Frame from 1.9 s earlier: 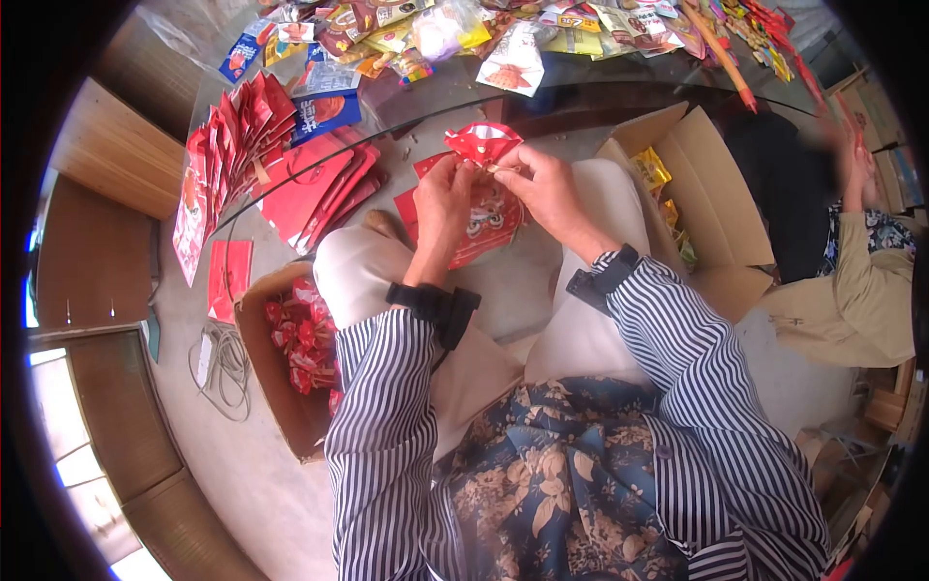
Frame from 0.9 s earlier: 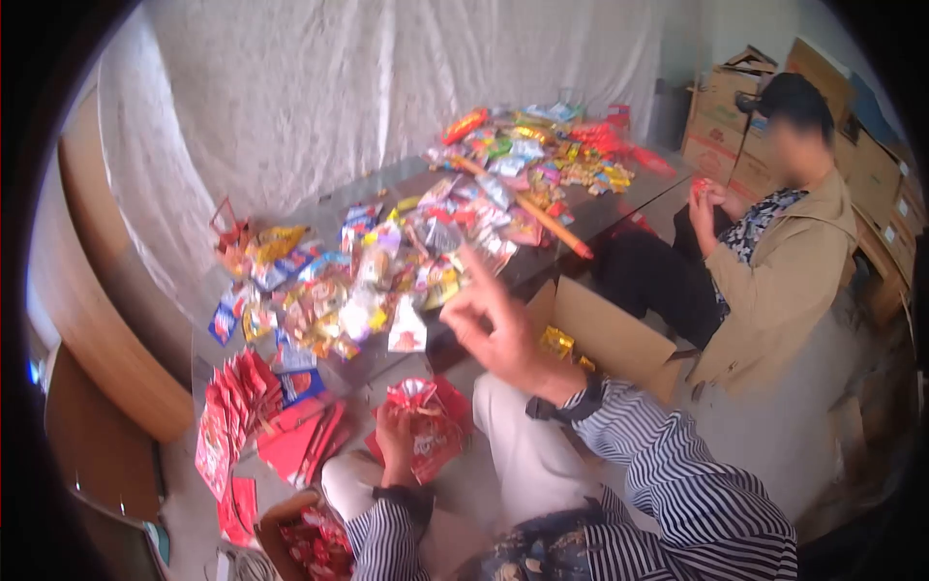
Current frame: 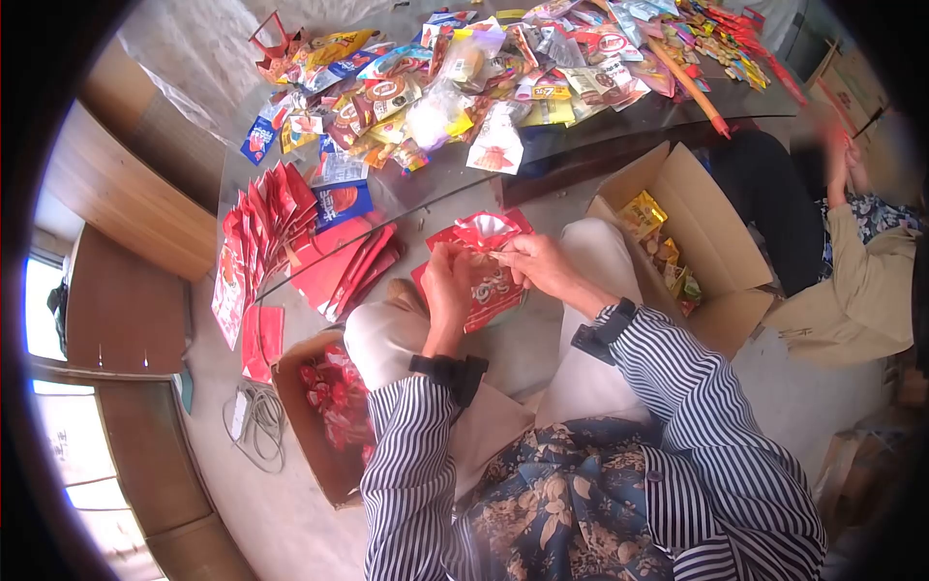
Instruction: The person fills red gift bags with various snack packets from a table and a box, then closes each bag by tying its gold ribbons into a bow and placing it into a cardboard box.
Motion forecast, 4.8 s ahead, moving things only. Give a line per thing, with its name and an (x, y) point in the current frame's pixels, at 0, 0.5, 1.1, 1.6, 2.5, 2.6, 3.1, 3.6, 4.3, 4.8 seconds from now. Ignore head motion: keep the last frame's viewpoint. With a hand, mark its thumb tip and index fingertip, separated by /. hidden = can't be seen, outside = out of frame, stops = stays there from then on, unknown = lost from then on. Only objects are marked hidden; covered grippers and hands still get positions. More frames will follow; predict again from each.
filled red gift bag with gold ribbon: (483, 254) (493, 254) (489, 261) (482, 272) (482, 268) (482, 268) (480, 267) (371, 306) (264, 458) (308, 465)
left hand: (463, 253)/(462, 255) (484, 257)/(476, 246) (493, 271)/(484, 257) (487, 272)/(479, 261) (490, 267)/(482, 262) (490, 268)/(483, 261) (471, 273)/(466, 265) (354, 329)/(352, 321) (257, 475)/(254, 469) (304, 475)/(299, 473)
right hand: (500, 257)/(504, 266) (511, 227)/(516, 217) (504, 244)/(505, 238) (497, 254)/(499, 252) (526, 164)/outside (530, 158)/outside unknown

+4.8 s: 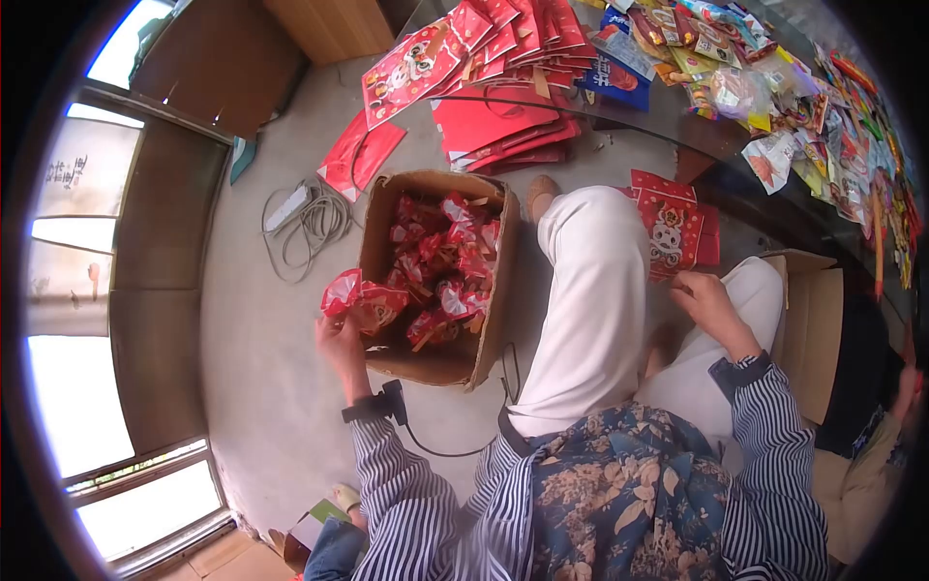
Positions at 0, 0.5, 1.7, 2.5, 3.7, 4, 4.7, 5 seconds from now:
filled red gift bag with gold ribbon: (363, 302) (388, 308) (409, 300) hidden hidden hidden hidden hidden
red gift bag with cartoon print: (666, 234) (666, 234) (666, 234) (666, 234) (666, 234) (661, 238) (695, 266) (715, 251)
small clear and orange snack packet: hidden hidden (629, 237) (629, 237) (657, 188) (659, 82) stops
left hand: (351, 311)/(346, 305) (382, 313)/(375, 320) (399, 317)/(405, 323) (674, 163)/(668, 154) (674, 187)/(657, 187) (674, 135)/(662, 126) (681, 226)/(674, 218) (692, 247)/(693, 234)
right hand: (674, 293)/(677, 288) (671, 302)/(672, 296) (685, 306)/(688, 303) (679, 306)/(681, 300) (693, 243)/(691, 243) (676, 245)/(677, 246) (713, 265)/(709, 259) (758, 224)/(757, 219)

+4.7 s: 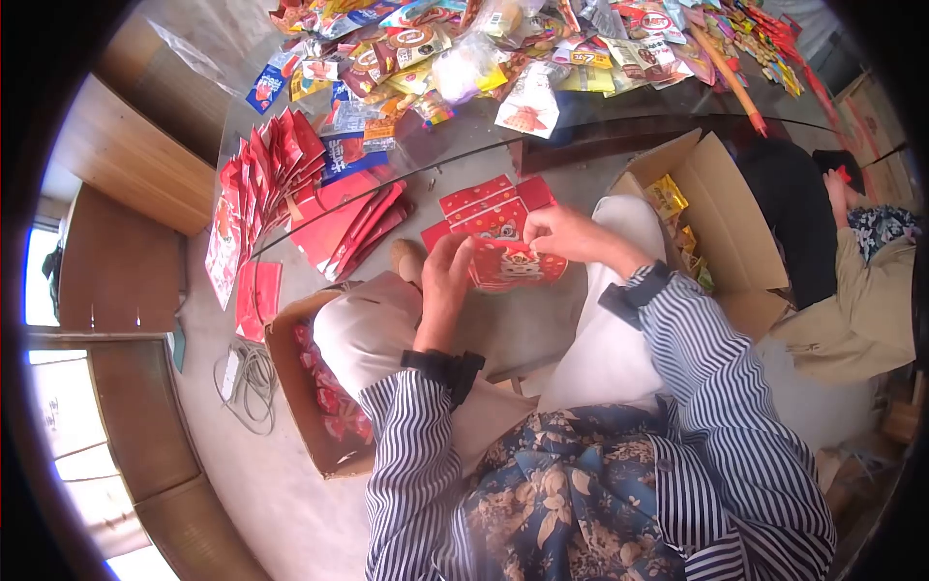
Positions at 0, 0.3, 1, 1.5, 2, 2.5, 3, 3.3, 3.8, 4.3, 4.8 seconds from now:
red gift bag with cartoon print: (515, 261) (518, 239) (467, 231) (513, 218) (495, 233) (501, 246) (513, 249) (506, 261) (497, 265) (513, 252) (540, 273)
left hand: (471, 240)/(469, 233) (493, 251)/(494, 236) (419, 227)/(441, 216) (430, 236)/(411, 224) (487, 229)/(479, 222) (494, 240)/(484, 237) (472, 240)/(464, 239) (488, 243)/(483, 242) (482, 244)/(479, 244) (474, 244)/(469, 238) (523, 307)/(541, 288)
right hand: (535, 247)/(531, 243) (545, 182)/(544, 177) (507, 245)/(496, 247) (548, 203)/(542, 205) (512, 209)/(501, 214) (498, 229)/(500, 215) (553, 244)/(553, 234) (512, 265)/(510, 252) (502, 282)/(502, 281) (533, 228)/(546, 209) (531, 237)/(534, 212)

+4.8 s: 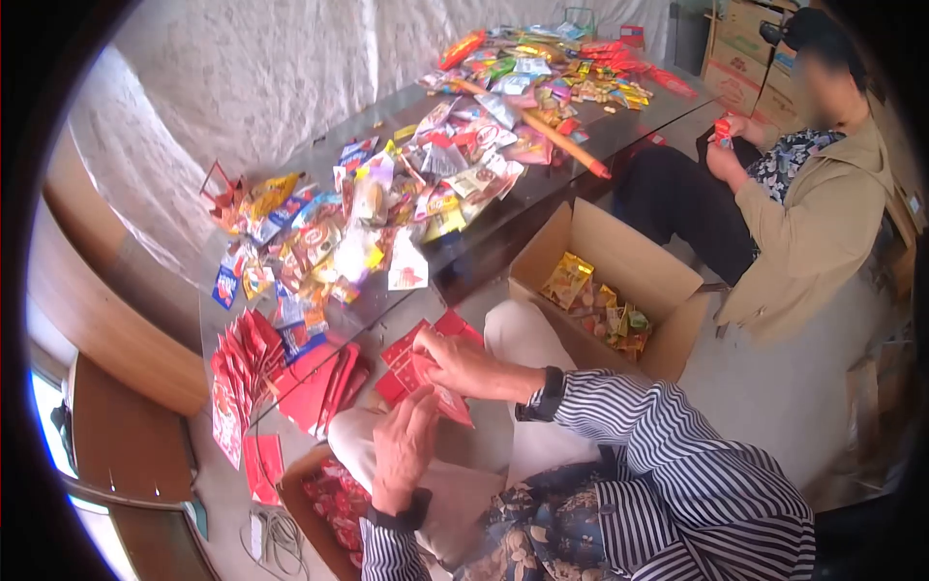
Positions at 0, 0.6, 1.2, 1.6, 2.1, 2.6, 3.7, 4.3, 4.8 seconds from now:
red gift bag with cartoon print: (440, 389) (425, 387) (384, 369) (375, 374) (375, 373) (381, 371) (390, 364) (385, 361) (394, 361)
white snack packet with red picture: (408, 264) (408, 264) (408, 264) (408, 264) (408, 264) (404, 262) (409, 257) (394, 256) (382, 256)
left hand: (432, 417)/(433, 400) (399, 410)/(404, 399) (392, 389)/(380, 381) (389, 400)/(379, 389) (383, 404)/(371, 399) (393, 402)/(379, 394) (403, 389)/(389, 383) (407, 381)/(394, 376) (409, 381)/(399, 374)
right hand: (427, 366)/(423, 348) (453, 341)/(460, 331) (486, 324)/(488, 320) (409, 369)/(385, 357) (429, 303)/(408, 279) (423, 289)/(398, 274) (421, 239)/(421, 235) (409, 240)/(405, 236) (404, 245)/(398, 244)

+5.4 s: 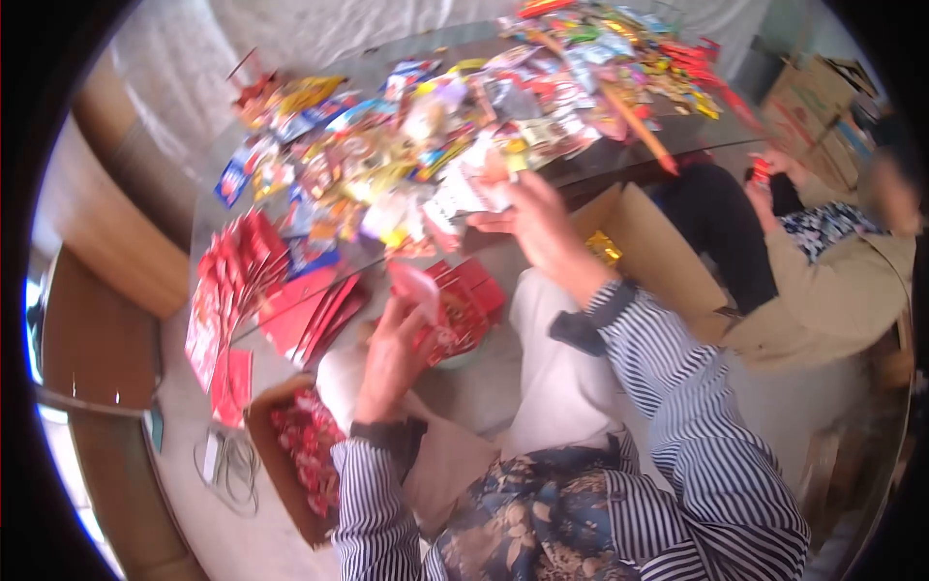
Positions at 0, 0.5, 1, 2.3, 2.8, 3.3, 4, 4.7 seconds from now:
red gift bag with cartoon print: (420, 299) (438, 310) (437, 306) (430, 298) (441, 300) (436, 298) (437, 297) (431, 303)
white snack packet with red picture: (467, 184) (435, 257) hidden hidden hidden hidden hidden hidden
clear pastry packet with yellow edge: (395, 218) (395, 218) (395, 218) (382, 190) stops
right hand: (505, 180)/(488, 178) (459, 257)/(450, 257) (448, 276)/(452, 270) (409, 208)/(404, 193) (448, 209)/(436, 196) (473, 148)/(469, 135) (454, 182)/(450, 174) (431, 274)/(419, 263)

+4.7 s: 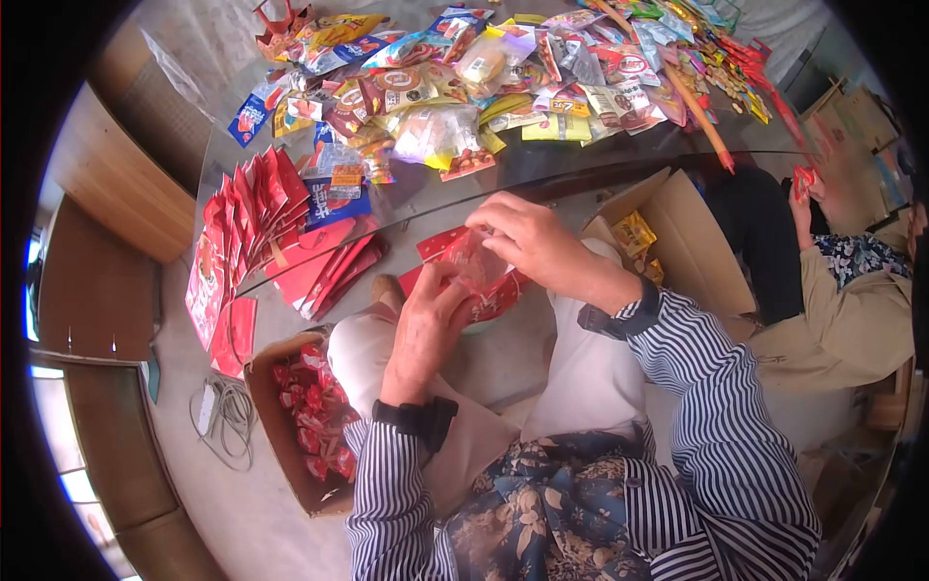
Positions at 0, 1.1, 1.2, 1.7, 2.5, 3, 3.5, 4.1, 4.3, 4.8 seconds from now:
red gift bag with cartoon print: (480, 272) (485, 273) (479, 272) (477, 264) (474, 255) (472, 268) (464, 273) (453, 278) (464, 276) (475, 284)
purple and white snack packet: hidden hidden hidden (589, 69) (624, 53) (589, 123) (522, 217) (457, 277) (464, 279) (467, 287)
left hand: (471, 306)/(468, 292) (469, 313)/(469, 302) (468, 313)/(467, 301) (458, 312)/(464, 293) (458, 308)/(459, 293) (453, 311)/(457, 296) (446, 324)/(455, 310) stops
right hand: (486, 239)/(474, 225) (531, 221)/(533, 221) (541, 207)/(543, 208) (584, 89)/(591, 63) (614, 50)/(624, 40) (602, 126)/(601, 110) (541, 236)/(541, 198) (472, 292)/(458, 260) (486, 267)/(489, 241) (483, 244)/(484, 236)

